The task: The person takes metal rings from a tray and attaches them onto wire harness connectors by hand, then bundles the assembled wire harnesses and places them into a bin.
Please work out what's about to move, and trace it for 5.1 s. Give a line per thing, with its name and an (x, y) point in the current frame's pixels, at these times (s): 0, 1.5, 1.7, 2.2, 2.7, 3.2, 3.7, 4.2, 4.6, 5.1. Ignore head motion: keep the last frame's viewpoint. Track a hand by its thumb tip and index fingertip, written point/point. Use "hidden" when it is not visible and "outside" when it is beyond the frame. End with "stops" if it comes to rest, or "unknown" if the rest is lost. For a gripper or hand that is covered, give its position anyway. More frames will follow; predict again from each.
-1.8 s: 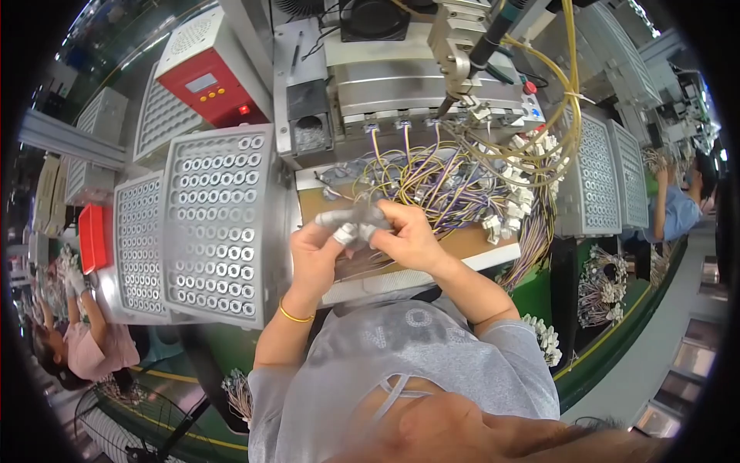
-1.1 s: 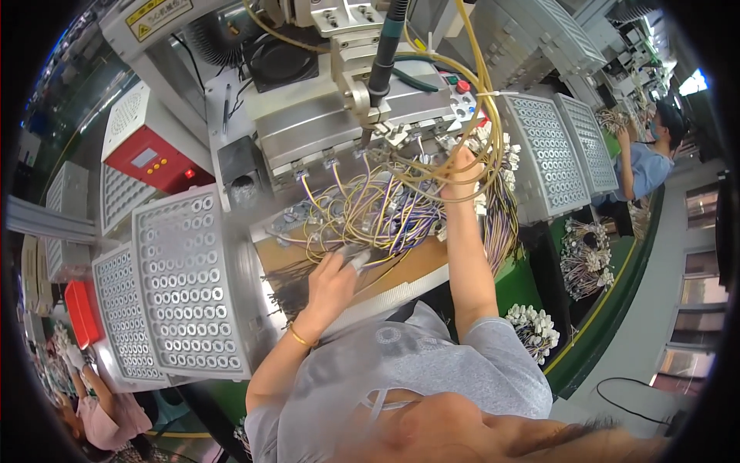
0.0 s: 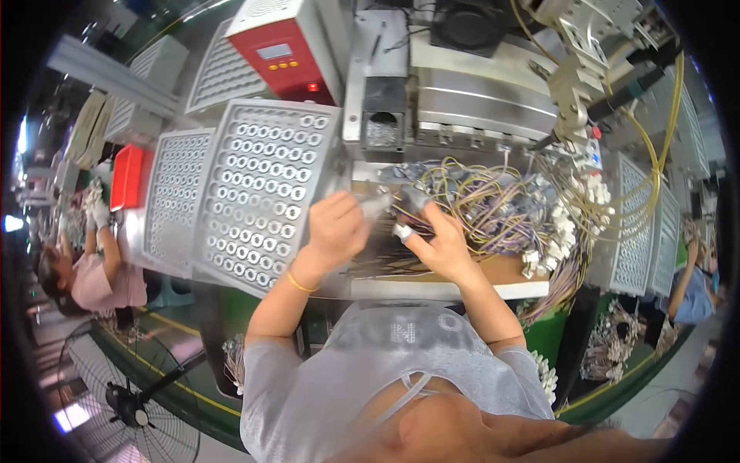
metal ring: (306, 120) (393, 230) (395, 234) (400, 235) (404, 240) (406, 238) (392, 228) (442, 149) (442, 145) (443, 140)
single wire harness with connector: (399, 203) (415, 220) (416, 223) (420, 224) (420, 228) (423, 227) (404, 226) (453, 166) (451, 166) (442, 168)
left hand: (367, 212)/(378, 196) (391, 243)/(391, 206) (392, 250)/(394, 212) (396, 251)/(399, 213) (397, 253)/(401, 221) (399, 252)/(403, 219) (385, 223)/(395, 201) (367, 233)/(368, 211) (353, 244)/(355, 226) (363, 250)/(381, 232)
right hand: (409, 225)/(412, 211) (410, 225)/(414, 226) (411, 229)/(417, 232) (419, 232)/(424, 234) (421, 238)/(425, 237) (425, 237)/(428, 236) (399, 233)/(397, 223) (455, 157)/(450, 159) (453, 153)/(448, 152) (419, 276)/(420, 266)

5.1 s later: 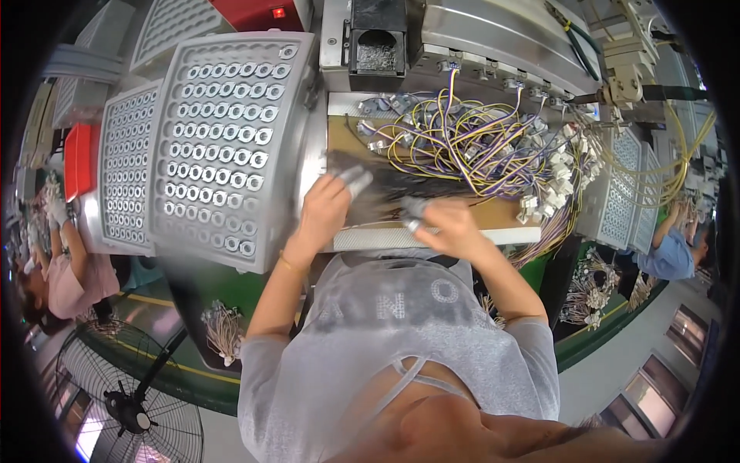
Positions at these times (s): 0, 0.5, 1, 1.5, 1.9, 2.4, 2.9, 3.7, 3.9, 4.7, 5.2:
metal ring: (193, 72) (193, 72) (193, 72) (278, 106) (381, 159) (410, 189) (417, 188) (485, 85) (489, 87) (488, 80) (488, 80)
single wire harness with connector: hidden (393, 229) (371, 197) (389, 163) (411, 156) (413, 176) (418, 180) (486, 106) (485, 109) (479, 112) (479, 112)
left hand: (345, 198)/(366, 177) (332, 207)/(323, 174) (321, 184)/(333, 164) (179, 79)/(165, 83) (359, 169)/(352, 134) (388, 198)/(387, 155) (393, 192)/(396, 166) (408, 237)/(418, 222) (392, 222)/(403, 206) (384, 231)/(390, 193) (401, 222)/(399, 186)
right hand: (415, 226)/(416, 215) (408, 227)/(400, 196) (373, 206)/(389, 204) (397, 175)/(407, 176) (406, 167)/(402, 154) (411, 181)/(417, 181) (413, 191)/(415, 190) (486, 99)/(483, 101) (481, 94)/(477, 97) (413, 240)/(412, 230) (418, 224)/(412, 210)

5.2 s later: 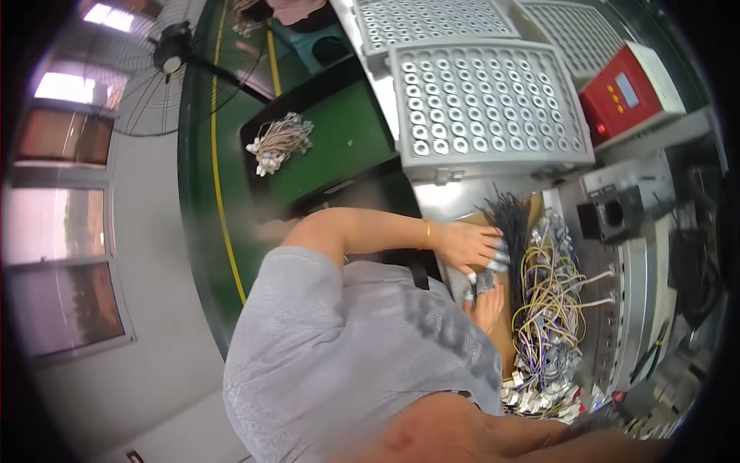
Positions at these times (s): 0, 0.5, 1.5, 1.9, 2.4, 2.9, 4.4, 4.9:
left hand: (472, 280)/(504, 268) (479, 283)/(506, 269) (472, 277)/(502, 267) (468, 266)/(498, 261) (470, 260)/(498, 253) (473, 240)/(498, 225) (470, 274)/(496, 265) (472, 277)/(500, 266)
right hand: (471, 296)/(482, 287) (484, 300)/(495, 288) (469, 297)/(481, 284) (468, 287)/(481, 281) (465, 278)/(476, 278) (473, 262)/(483, 266) (475, 288)/(486, 288) (585, 317)/(584, 322)

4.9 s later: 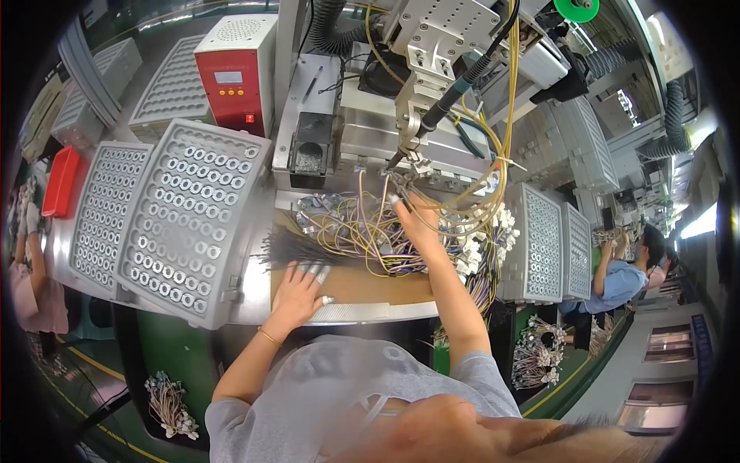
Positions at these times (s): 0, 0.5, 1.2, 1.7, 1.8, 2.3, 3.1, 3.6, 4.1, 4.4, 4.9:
bundle of wire harnesses with metal rings: (382, 234) (382, 234) (382, 234) (382, 234) (382, 234) (382, 234) (382, 234) (401, 221) (388, 271) (352, 283) (173, 441)
left hand: (327, 299)/(325, 270) (327, 298)/(324, 271) (323, 298)/(323, 274) (323, 231)/(326, 214) (327, 220)/(329, 202) (332, 180)/(347, 183) (364, 302)/(369, 294) (396, 233)/(403, 234) (402, 289)/(406, 289) (348, 313)/(341, 286) outside/(163, 456)
right hand: (399, 200)/(404, 201) (390, 188)/(394, 186) (417, 207)/(422, 203) (491, 197)/(496, 186) (490, 197)/(493, 185) (464, 219)/(467, 208) (464, 238)/(463, 225) (444, 245)/(447, 230) (450, 274)/(454, 251) (430, 262)/(439, 252) (438, 258)/(443, 242)

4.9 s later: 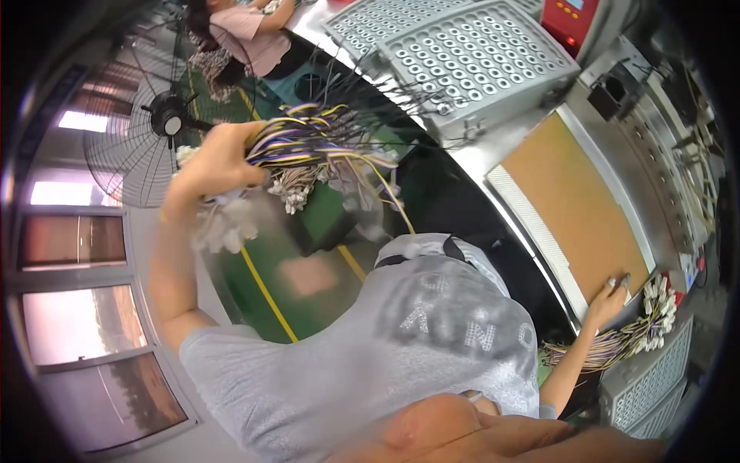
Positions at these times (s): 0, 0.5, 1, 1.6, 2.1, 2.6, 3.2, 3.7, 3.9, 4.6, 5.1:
bundle of wire harnesses with metal rings: (295, 145) (271, 220) (309, 166) stops
tied bundle of wire harnesses with white plugs: (619, 338) (619, 338) (621, 333) (610, 375) (565, 423) (541, 454) (587, 396) (616, 351) (624, 360) (610, 430) (609, 271)
left hand: (258, 174)/(269, 144) (270, 225)/(267, 218) (379, 198)/(378, 188) (566, 300)/(582, 295) (552, 412)/(538, 412) (564, 406)/(562, 405) (565, 403)/(573, 396) (587, 356)/(598, 354) (593, 362)/(605, 362) (614, 366)/(603, 380) (599, 189)/(596, 213)
right hand: (613, 278)/(626, 270) (615, 288)/(625, 281) (642, 327)/(644, 339) (616, 378)/(619, 375) (569, 440)/(576, 439) outside (565, 433)/(569, 429) (598, 408)/(601, 400) (595, 409)/(596, 401) (612, 457)/(634, 419) (649, 338)/(659, 320)

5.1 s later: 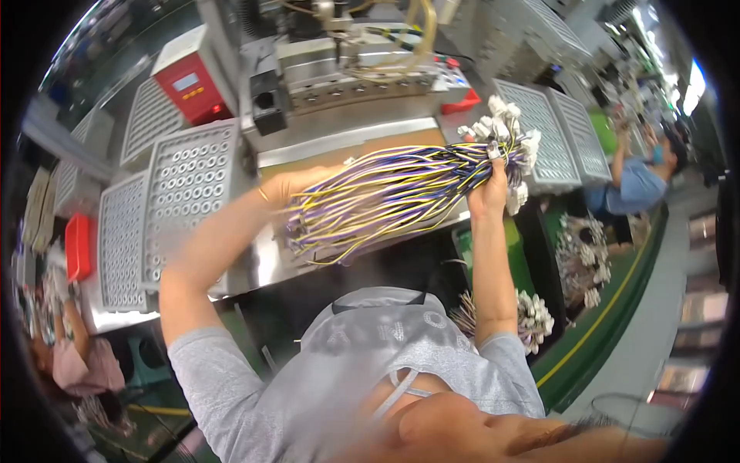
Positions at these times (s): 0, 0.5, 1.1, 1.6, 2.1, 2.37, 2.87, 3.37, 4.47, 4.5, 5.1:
tied bundle of wire harnesses with white plugs: (416, 185) (356, 173) (348, 177) (352, 182) stops
metal ring: (224, 134) (224, 134) (224, 134) (224, 134) (224, 134) (224, 134) (224, 134) (223, 135) (305, 163) (306, 163) (311, 162)
single wire harness with connector: hidden hidden hidden (316, 169) (321, 151) (312, 161) (293, 169) (319, 151) stops
left hand: (343, 169)/(363, 177) (244, 188)/(247, 190) (317, 227)/(308, 203) (315, 237)/(309, 209) (289, 189)/(283, 169) (272, 180)/(272, 172) (275, 173)/(272, 159) (220, 136)/(212, 135) (303, 172)/(299, 152) (303, 172)/(299, 151) (309, 175)/(304, 151)
right hand: (496, 151)/(485, 135) (430, 154)/(432, 163) (377, 177)/(370, 161) (325, 167)/(316, 157) (335, 147)/(331, 135) (326, 162)/(320, 148) (309, 172)/(302, 166) (326, 154)/(324, 152) (321, 160)/(322, 157) (321, 160)/(324, 157) (324, 158)/(333, 153)

